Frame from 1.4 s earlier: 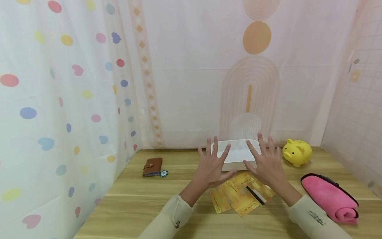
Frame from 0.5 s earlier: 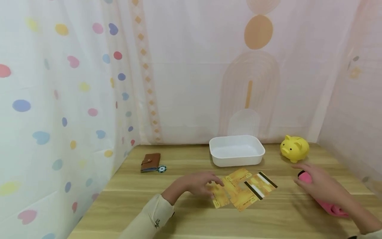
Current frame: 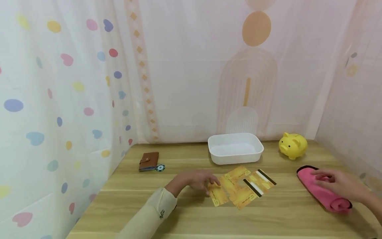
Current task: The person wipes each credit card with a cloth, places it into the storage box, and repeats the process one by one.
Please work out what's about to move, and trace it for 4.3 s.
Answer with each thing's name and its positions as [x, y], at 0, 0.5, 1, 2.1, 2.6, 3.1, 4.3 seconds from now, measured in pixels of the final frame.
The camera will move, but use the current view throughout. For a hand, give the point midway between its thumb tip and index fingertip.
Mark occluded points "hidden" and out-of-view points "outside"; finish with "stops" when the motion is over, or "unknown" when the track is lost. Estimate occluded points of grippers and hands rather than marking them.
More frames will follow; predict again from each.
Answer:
rolled pink cloth with black trim: [324, 191] [324, 191] [324, 191] [325, 190] [322, 191] hidden [273, 182]
gold credit card: [217, 194] [218, 194] [219, 195] [217, 198] [217, 196] [219, 193] [229, 178]
left hand: [205, 189] [206, 189] [206, 189] [201, 193] [202, 191] [204, 189] [212, 175]

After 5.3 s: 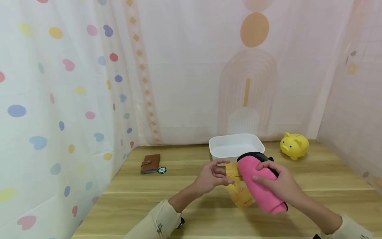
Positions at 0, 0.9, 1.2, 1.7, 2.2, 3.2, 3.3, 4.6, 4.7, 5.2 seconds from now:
rolled pink cloth with black trim: [261, 183] [252, 184] [253, 181] [262, 180] [269, 177] [272, 177] stops
gold credit card: [235, 172] [232, 171] [231, 171] [238, 170] [239, 168] [238, 167] [238, 167] [236, 173] [236, 171] [232, 163]
left hand: [222, 171] [225, 168] [225, 167] [223, 167] [221, 167] [218, 166] [219, 168] [215, 169] stops
right hand: [246, 172] [235, 171] [237, 169] [245, 167] [251, 165] [255, 165] stops

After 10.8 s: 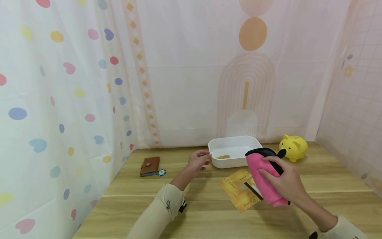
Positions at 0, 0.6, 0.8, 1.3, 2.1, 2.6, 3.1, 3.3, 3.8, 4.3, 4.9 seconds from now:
rolled pink cloth with black trim: [267, 177] [267, 178] [267, 178] [268, 179] [269, 180] [268, 180] [268, 180] [267, 180] [265, 180] [263, 182] [260, 184]
gold credit card: [230, 187] [230, 187] [230, 187] [230, 187] [230, 188] [227, 188] [225, 189] [225, 188] [225, 185] [226, 185] [232, 177]
left hand: [202, 154] [212, 165] [214, 172] [217, 180] [214, 185] [213, 184] [210, 186] [210, 184] [211, 181] [211, 179] [214, 174]
right hand: [251, 165] [251, 166] [251, 166] [251, 167] [252, 167] [251, 167] [251, 167] [250, 167] [249, 169] [246, 169] [244, 171]

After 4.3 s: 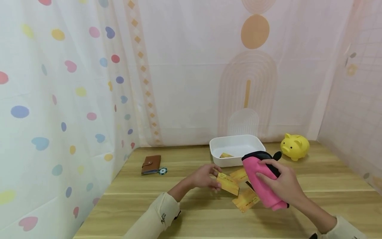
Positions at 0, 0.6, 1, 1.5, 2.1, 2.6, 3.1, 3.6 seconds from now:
rolled pink cloth with black trim: [264, 181] [262, 182] [261, 181] [258, 181] [254, 180] [253, 178] [258, 177] [263, 176]
gold credit card: [228, 184] [233, 176] [236, 174] [236, 174] [234, 174] [235, 172] [237, 170] [239, 170]
left hand: [212, 177] [216, 173] [221, 171] [225, 171] [225, 168] [224, 168] stops
right hand: [247, 168] [245, 169] [244, 169] [240, 168] [237, 169] [237, 168] [243, 165] [248, 165]

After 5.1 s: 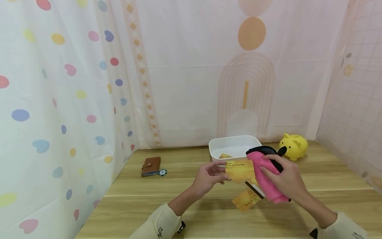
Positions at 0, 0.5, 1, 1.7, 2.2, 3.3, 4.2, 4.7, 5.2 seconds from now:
rolled pink cloth with black trim: [268, 175] [268, 175] [266, 177] [269, 176] [264, 177] [248, 179] [249, 178] [256, 174] [262, 172]
gold credit card: [240, 170] [241, 170] [232, 168] [233, 163] [235, 166] [228, 173] [230, 172] [235, 170] [235, 167]
right hand: [252, 163] [251, 164] [250, 165] [253, 163] [248, 165] [232, 168] [235, 167] [242, 164] [246, 161]

